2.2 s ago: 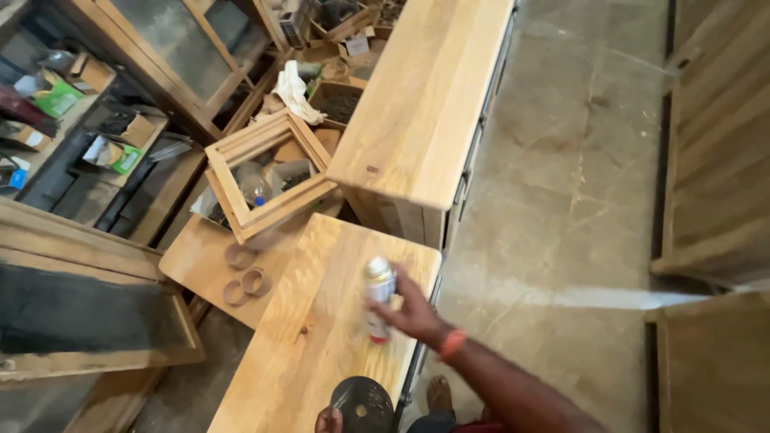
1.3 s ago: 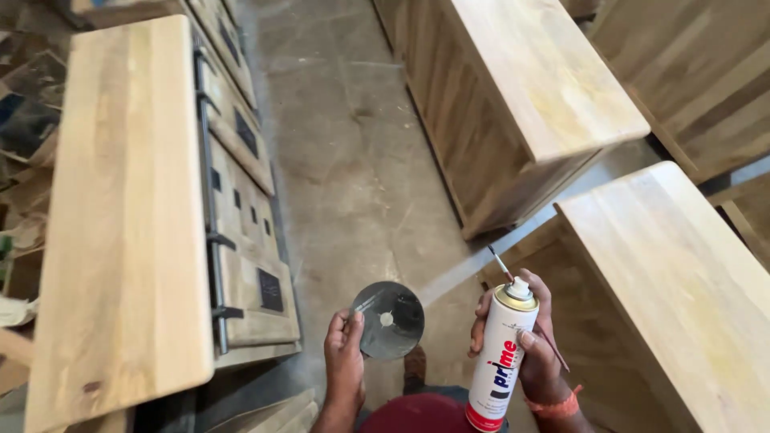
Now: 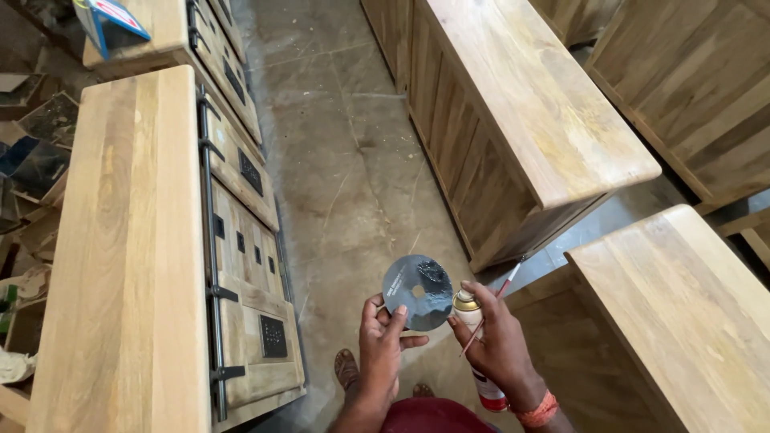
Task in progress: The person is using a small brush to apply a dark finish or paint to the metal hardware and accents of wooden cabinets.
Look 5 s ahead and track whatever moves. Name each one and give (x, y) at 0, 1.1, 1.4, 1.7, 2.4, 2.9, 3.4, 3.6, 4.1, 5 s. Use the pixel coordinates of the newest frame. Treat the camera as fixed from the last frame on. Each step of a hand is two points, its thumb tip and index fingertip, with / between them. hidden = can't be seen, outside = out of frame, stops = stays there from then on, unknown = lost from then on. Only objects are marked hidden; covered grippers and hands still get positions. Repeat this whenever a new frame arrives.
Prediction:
white spray paint can: (479, 349) (469, 320) (426, 279) (285, 268) (252, 273) (212, 288) stops
black cutting disc: (417, 292) (385, 304) (320, 346) outside outside (244, 378) (272, 371) (272, 369) (269, 385) (229, 426)
thin red-handled paintbrush: (490, 310) (474, 314) (399, 271) (241, 258) (260, 297) (276, 331) (315, 335) (339, 317) (349, 321) (342, 381)
left hand: (400, 307)/(396, 295) (367, 324)/(362, 312) (302, 372)/(297, 363) outside outside (220, 389)/(217, 382) (247, 378)/(243, 371) (247, 376)/(241, 368) (245, 390)/(241, 383) outside/(206, 430)
right hand: (451, 321)/(468, 282) (433, 332)/(450, 283) (361, 314)/(371, 251) (223, 306)/(212, 248) (194, 296)/(176, 247) (267, 327)/(255, 328) (304, 344)/(294, 336) (323, 332)/(316, 328) (331, 332)/(330, 330) (331, 381)/(334, 379)

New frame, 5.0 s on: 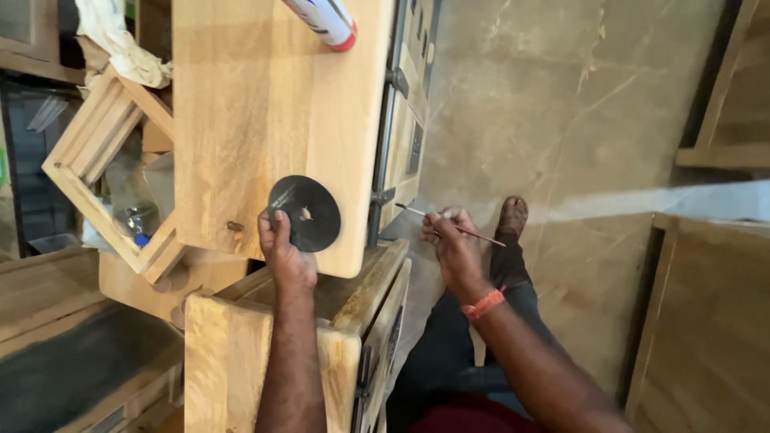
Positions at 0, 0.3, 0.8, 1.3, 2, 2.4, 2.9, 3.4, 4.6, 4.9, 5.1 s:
thin red-handled paintbrush: (451, 225) (443, 222) (437, 222) stops
right hand: (437, 219)/(441, 218) (429, 214)/(432, 212) (420, 215)/(422, 212) stops

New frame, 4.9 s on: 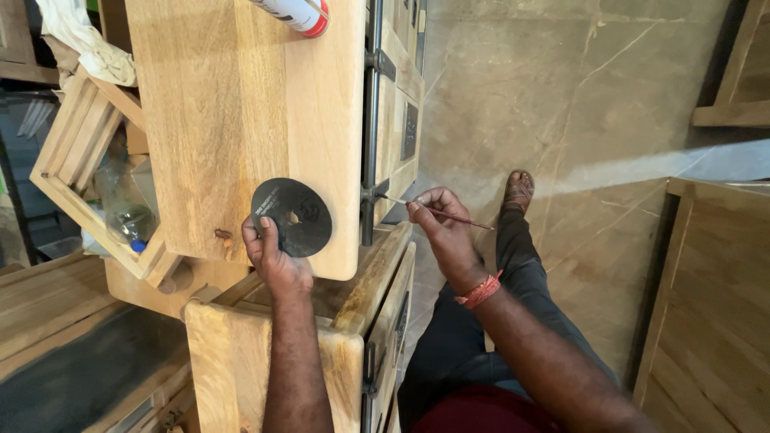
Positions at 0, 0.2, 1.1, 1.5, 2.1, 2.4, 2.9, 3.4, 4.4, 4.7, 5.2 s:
thin red-handled paintbrush: (436, 212) (436, 212) (468, 163) (442, 96) (441, 94) (437, 92) (436, 95) (439, 96) stops
right hand: (415, 207)/(419, 204) (416, 208)/(419, 205) (446, 152)/(450, 152) (424, 85)/(428, 85) (418, 81)/(423, 81) (417, 82)/(421, 81) (414, 84)/(420, 84) (417, 85)/(421, 85) (418, 80)/(423, 80) stops

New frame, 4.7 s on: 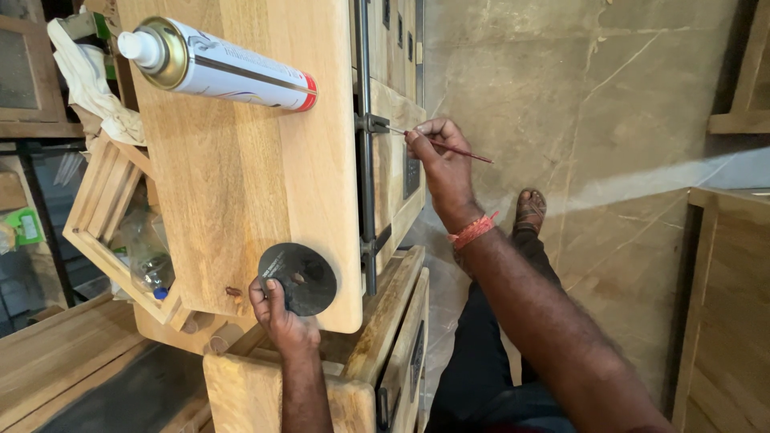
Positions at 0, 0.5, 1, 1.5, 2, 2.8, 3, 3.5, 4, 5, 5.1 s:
black cutting disc: (298, 279) (298, 280) (299, 279) (298, 280) (297, 282) (296, 280) (296, 278) (306, 302) (407, 97) outside outside
thin red-handled paintbrush: (437, 143) (437, 143) (439, 142) (440, 143) (437, 144) (462, 147) (503, 171) (591, 177) outside outside outside
left hand: (271, 283)/(269, 275) (272, 282)/(270, 274) (271, 282)/(270, 273) (271, 283)/(269, 275) (269, 284)/(269, 278) (269, 283)/(267, 276) (268, 282)/(265, 275) (278, 309)/(280, 296) (355, 91)/(355, 83) outside outside
right hand: (413, 135)/(418, 133) (414, 133)/(419, 132) (413, 132)/(418, 131) (416, 134)/(419, 133) (412, 135)/(417, 133) (439, 136)/(443, 135) (487, 162)/(488, 163) (565, 173)/(563, 173) outside outside outside

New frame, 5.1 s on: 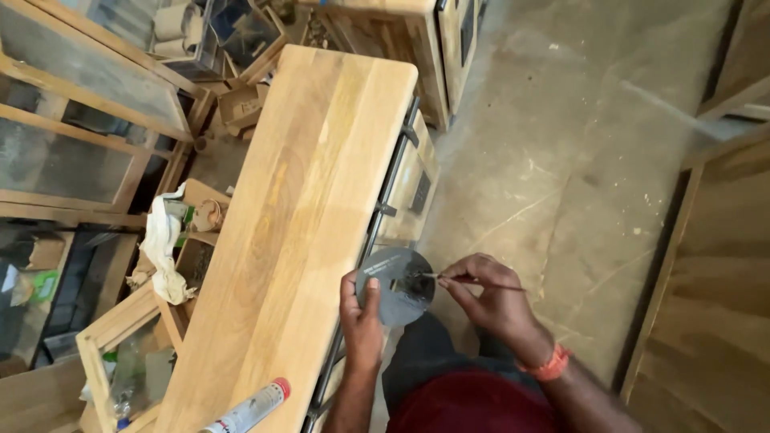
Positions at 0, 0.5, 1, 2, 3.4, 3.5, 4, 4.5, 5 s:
black cutting disc: (396, 286) (332, 248) (330, 247) (336, 248) stops
thin red-handled paintbrush: (469, 281) (475, 235) (436, 226) stops
left hand: (372, 281)/(369, 271) (310, 244)/(314, 244) (308, 239)/(311, 238) (314, 239)/(317, 240) stops
right hand: (450, 283)/(451, 278) (462, 232)/(467, 233) (430, 221)/(430, 222) (424, 221)/(424, 221) stops

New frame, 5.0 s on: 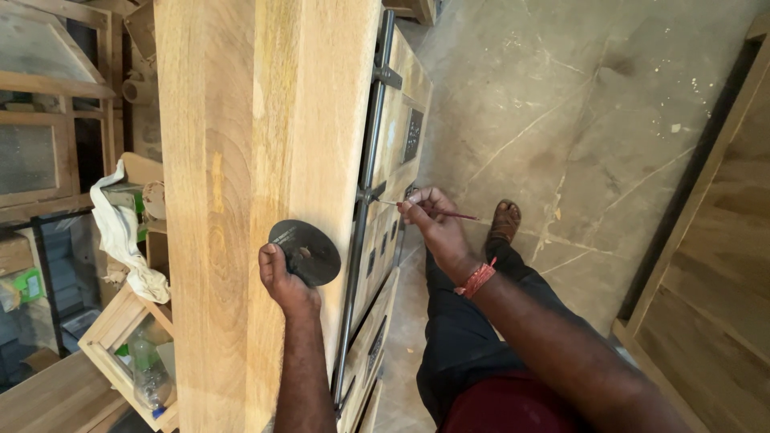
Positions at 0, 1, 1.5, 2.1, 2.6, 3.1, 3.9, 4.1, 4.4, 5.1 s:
black cutting disc: (304, 253) (303, 254) (302, 254) (301, 254) (301, 255) (301, 254) (361, 258) (391, 253) (407, 233) (357, 163)
thin red-handled paintbrush: (425, 209) (427, 206) (425, 207) (426, 207) (425, 207) (425, 207) (471, 255) (474, 274) (493, 274) (542, 176)
left hand: (272, 247)/(277, 247) (270, 247)/(275, 247) (270, 248)/(274, 248) (269, 248)/(274, 249) (269, 248)/(274, 249) (267, 248)/(273, 249) (325, 248)/(331, 244) (357, 238)/(364, 236) (376, 212)/(379, 213) (324, 148)/(332, 154)
right hand: (409, 205)/(411, 201) (410, 202)/(411, 200) (410, 203)/(411, 201) (409, 204)/(410, 202) (405, 203)/(409, 201) (405, 204)/(407, 204) (460, 251)/(463, 244) (453, 277)/(454, 264) (473, 274)/(474, 257) (506, 172)/(507, 167)

